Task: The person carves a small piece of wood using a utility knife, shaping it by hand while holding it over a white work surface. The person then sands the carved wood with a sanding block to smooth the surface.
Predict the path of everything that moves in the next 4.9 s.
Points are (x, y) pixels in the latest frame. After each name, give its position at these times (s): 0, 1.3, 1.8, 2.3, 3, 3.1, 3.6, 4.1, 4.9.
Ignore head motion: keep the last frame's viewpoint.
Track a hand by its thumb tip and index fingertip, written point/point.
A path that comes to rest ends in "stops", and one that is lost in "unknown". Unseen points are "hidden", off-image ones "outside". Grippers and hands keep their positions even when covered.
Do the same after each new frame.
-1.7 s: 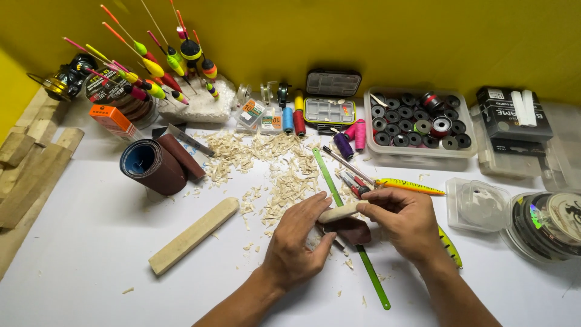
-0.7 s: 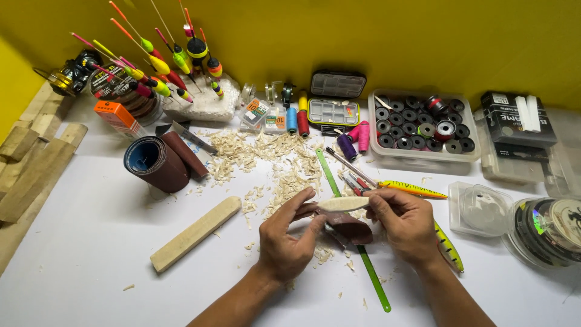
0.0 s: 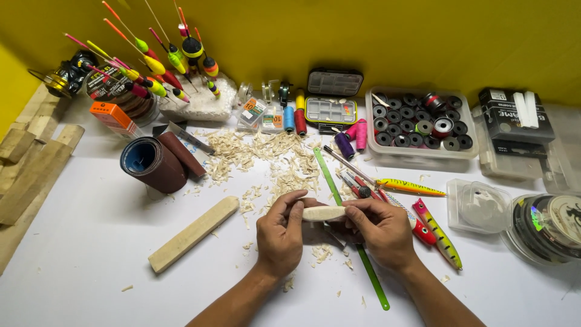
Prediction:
left hand: (300, 205)/(307, 194) (301, 211)/(304, 187) (324, 219)/(301, 185) (330, 223)/(310, 194) (316, 215)/(312, 194) (311, 212)/(310, 193) (328, 221)/(319, 201) (325, 218)/(318, 201) (321, 217)/(309, 192)
right hand: (347, 212)/(341, 205) (347, 209)/(344, 200) (342, 217)/(340, 207) (343, 219)/(340, 214) (341, 217)/(343, 205) (342, 216)/(344, 204) (351, 209)/(350, 198) (340, 219)/(342, 206) (344, 215)/(348, 200)

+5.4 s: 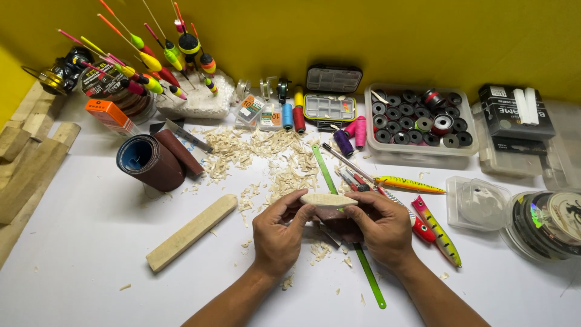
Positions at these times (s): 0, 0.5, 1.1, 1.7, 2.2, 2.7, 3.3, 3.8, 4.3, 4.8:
small carved wooden lure body: (329, 201) (329, 205) (329, 207) (326, 208) (326, 209) (324, 209) (323, 209) (319, 210) (307, 194) (299, 192)
small folded brown sandpaper piece: (341, 226) (341, 226) (341, 226) (341, 226) (341, 226) (341, 226) (341, 226) (341, 226) (329, 220) (328, 214)
left hand: (312, 208)/(305, 190) (306, 205)/(310, 199) (305, 205)/(307, 200) (308, 208)/(303, 196) (307, 209)/(307, 199) (322, 219)/(307, 199) (310, 210)/(307, 199) (314, 213)/(309, 204) (304, 209)/(295, 207) (295, 208)/(291, 208)
right hand: (348, 208)/(349, 195) (352, 204)/(347, 199) (349, 207)/(346, 199) (345, 209)/(343, 202) (345, 209)/(343, 201) (346, 209)/(343, 201) (346, 209)/(343, 200) (342, 213)/(339, 203) (320, 233)/(336, 221) (341, 220)/(337, 216)

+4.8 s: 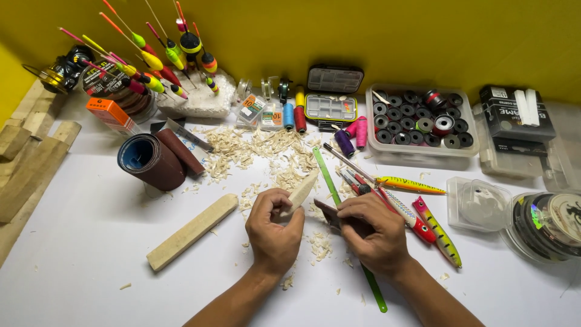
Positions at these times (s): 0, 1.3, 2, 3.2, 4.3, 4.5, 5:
small carved wooden lure body: (300, 193) (320, 215) (319, 218) (318, 217) (320, 245) (318, 250) (320, 255)
small folded brown sandpaper piece: (330, 214) (327, 226) (327, 222) (333, 226) (333, 241) (330, 243) (327, 253)
left hand: (296, 208)/(292, 208) (315, 230)/(310, 210) (321, 228)/(312, 210) (322, 228)/(314, 211) (328, 254)/(316, 238) (326, 254)/(315, 244) (331, 258)/(318, 259)
right hand: (342, 221)/(339, 216) (328, 234)/(320, 213) (330, 227)/(320, 211) (331, 235)/(321, 212) (337, 249)/(327, 231) (337, 256)/(324, 239) (339, 267)/(324, 248)

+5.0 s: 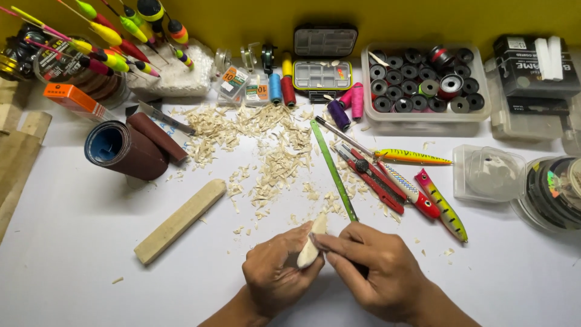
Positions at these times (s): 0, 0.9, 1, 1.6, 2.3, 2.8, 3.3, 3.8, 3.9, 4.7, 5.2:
small carved wooden lure body: (312, 243) (335, 210) (335, 205) (326, 198) (324, 189) (322, 191) (323, 192) (324, 195) (325, 203) (322, 196) (323, 192)
small folded brown sandpaper piece: (318, 243) (357, 206) (359, 219) (341, 206) (338, 203) (335, 202) (331, 216) (329, 220) (345, 179) (337, 199) (334, 198)
left hand: (325, 245)/(310, 248) (345, 216)/(330, 221) (350, 208)/(323, 217) (343, 195)/(317, 214) (341, 186)/(306, 211) (343, 186)/(310, 211) (335, 193)/(308, 214) (333, 197)/(316, 211) (334, 199)/(309, 215) (342, 193)/(307, 214) (335, 188)/(309, 211)
right hand: (333, 255)/(316, 236) (369, 237)/(355, 186) (366, 241)/(350, 195) (363, 229)/(341, 195) (359, 229)/(338, 194) (356, 229)/(337, 192) (355, 243)/(332, 205) (349, 244)/(329, 211) (362, 200)/(345, 169) (354, 225)/(332, 188) (353, 224)/(329, 189)

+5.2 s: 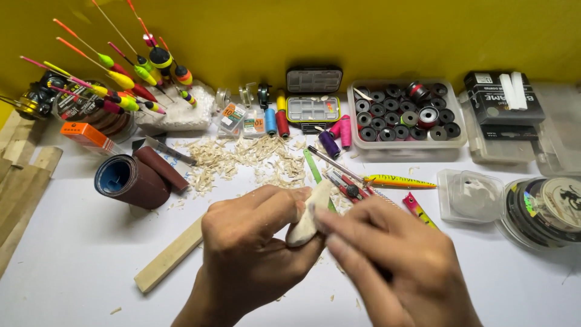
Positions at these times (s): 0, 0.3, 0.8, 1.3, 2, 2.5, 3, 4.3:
small folded brown sandpaper piece: (318, 219) (314, 235) (315, 233) (317, 232) (322, 217) (317, 223) (318, 227) (316, 236)
right hand: (335, 241)/(314, 211) (330, 254)/(315, 223) (332, 257)/(313, 223) (335, 255)/(316, 222) (341, 238)/(319, 208) (336, 247)/(315, 215) (336, 251)/(316, 216) (337, 259)/(318, 226)

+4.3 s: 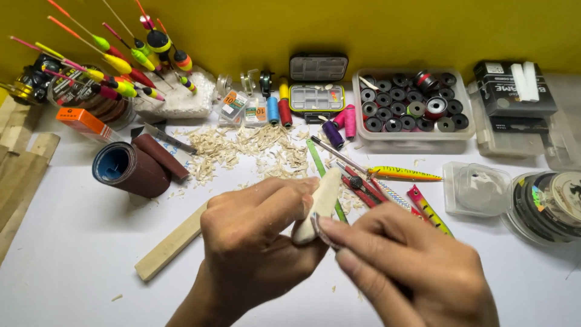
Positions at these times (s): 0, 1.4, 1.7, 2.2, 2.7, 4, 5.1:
small folded brown sandpaper piece: (321, 231) (330, 202) (319, 235) (322, 240) (322, 231) (320, 236) (332, 187)
right hand: (343, 254)/(324, 220) (347, 228)/(329, 197) (337, 257)/(319, 224) (341, 259)/(321, 229) (340, 249)/(324, 219) (345, 258)/(324, 223) (347, 209)/(331, 177)

